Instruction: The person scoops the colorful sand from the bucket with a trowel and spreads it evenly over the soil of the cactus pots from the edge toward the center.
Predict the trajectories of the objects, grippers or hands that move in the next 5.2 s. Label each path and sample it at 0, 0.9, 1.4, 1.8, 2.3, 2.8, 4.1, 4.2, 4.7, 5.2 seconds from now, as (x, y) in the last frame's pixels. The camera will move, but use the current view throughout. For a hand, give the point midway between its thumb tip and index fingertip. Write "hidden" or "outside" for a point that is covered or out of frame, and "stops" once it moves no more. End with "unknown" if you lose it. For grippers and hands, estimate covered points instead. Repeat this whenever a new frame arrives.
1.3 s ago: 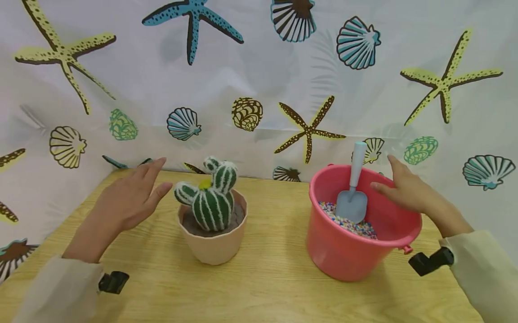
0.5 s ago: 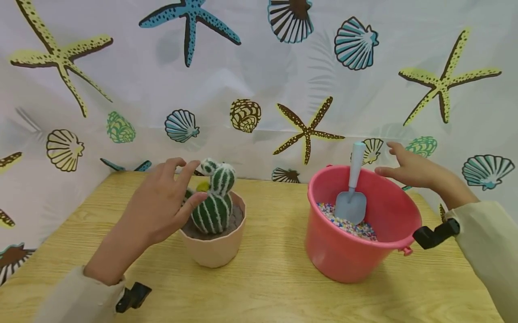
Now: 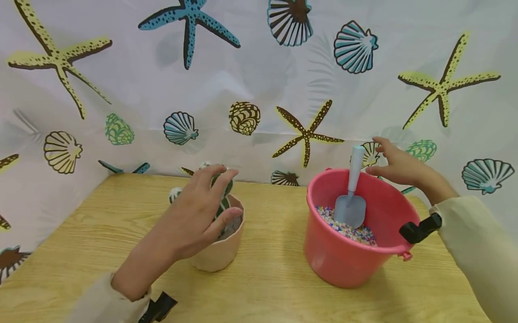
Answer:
light blue plastic trowel: (351, 196) (352, 197) (357, 200) (359, 203) (363, 207) (375, 203) (380, 207) (384, 212) (386, 211) (368, 206)
left hand: (229, 185) (266, 190) (276, 190) (284, 191) (295, 192) (303, 195) unknown
right hand: (344, 155) (334, 160) (340, 162) (342, 170) (348, 178) (360, 173) (364, 171) (361, 173) (368, 177) (365, 171)

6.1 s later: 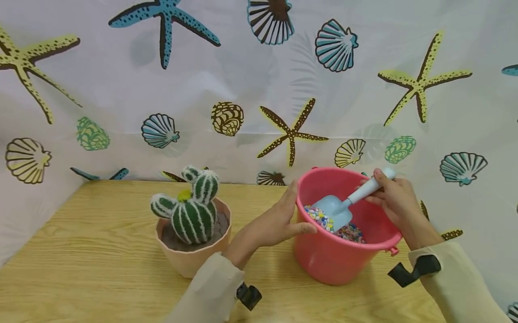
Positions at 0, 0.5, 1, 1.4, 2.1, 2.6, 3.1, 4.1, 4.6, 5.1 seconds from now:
light blue plastic trowel: (345, 204) (348, 197) (350, 191) (356, 188) (359, 182) (351, 184) (340, 184) (299, 183) (284, 183) (275, 184)
left hand: (292, 197) (291, 197) (291, 198) (296, 197) (288, 205) (271, 212) (249, 213) (195, 221) (159, 220) (160, 219)
right hand: (348, 171) (354, 167) (359, 163) (365, 162) (368, 161) (365, 163) (355, 163) (321, 163) (305, 160) (294, 161)

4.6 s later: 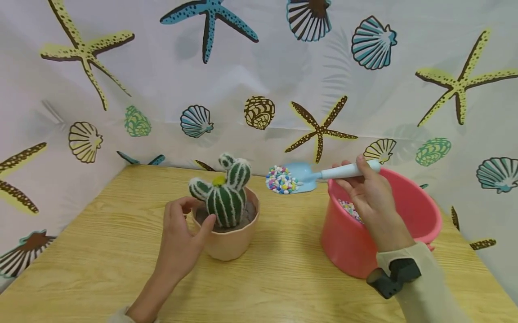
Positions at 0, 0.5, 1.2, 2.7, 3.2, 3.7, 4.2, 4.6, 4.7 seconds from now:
light blue plastic trowel: (313, 177) (304, 178) (295, 179) (280, 185) (279, 182) (272, 184) (280, 181) (288, 179) (289, 178)
left hand: (197, 203) (197, 202) (204, 203) (208, 206) stops
right hand: (336, 155) (324, 156) (313, 156) (292, 156) (282, 153) (274, 152) (282, 149) (295, 146) (296, 145)

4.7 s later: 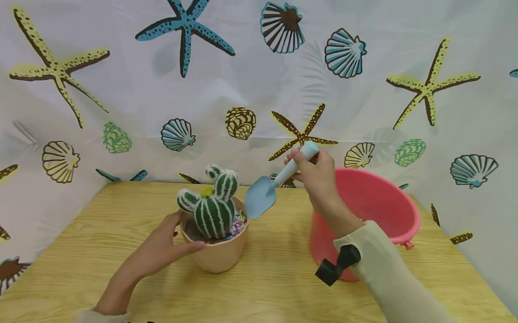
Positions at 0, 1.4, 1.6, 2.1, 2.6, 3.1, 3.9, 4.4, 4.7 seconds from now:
light blue plastic trowel: (271, 186) (306, 180) (311, 179) (322, 174) (341, 173) (362, 175) (371, 189) stops
left hand: (193, 218) (194, 227) (199, 228) (218, 225) (240, 221) (259, 222) (275, 215) (279, 215) (283, 212)
right hand: (277, 153) (315, 144) (321, 143) (335, 138) (352, 139) (375, 142) (374, 150) (369, 154) (362, 156)

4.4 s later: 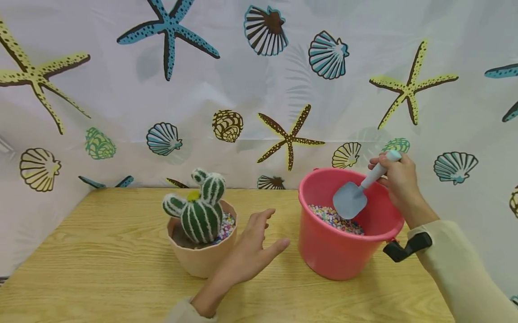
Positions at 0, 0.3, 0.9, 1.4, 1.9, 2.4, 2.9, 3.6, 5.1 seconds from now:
light blue plastic trowel: (359, 190) (356, 191) (354, 195) (350, 193) (341, 191) (336, 193) (345, 190) (343, 200) (348, 194)
left hand: (267, 217) (271, 214) (278, 208) (286, 202) (295, 198) stops
right hand: (354, 154) (348, 156) (348, 164) (336, 162) (334, 161) (332, 161) (339, 157) (341, 164) (359, 168)

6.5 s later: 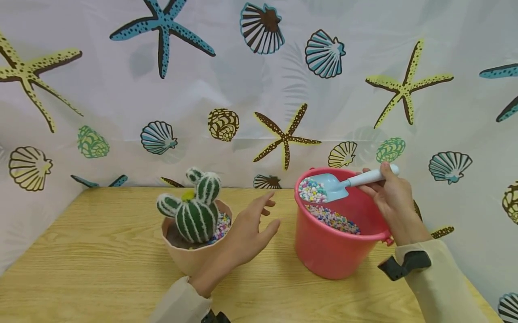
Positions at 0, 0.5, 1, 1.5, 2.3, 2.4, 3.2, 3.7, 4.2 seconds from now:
light blue plastic trowel: (342, 186) (327, 186) (311, 187) (302, 186) (294, 185) (292, 185) (289, 185) stops
left hand: (263, 200) (232, 212) (200, 222) (172, 221) (168, 212) (174, 213) (178, 223) (182, 223) (182, 226)
right hand: (357, 161) (345, 162) (330, 163) (320, 162) (311, 160) (310, 160) (307, 160) stops

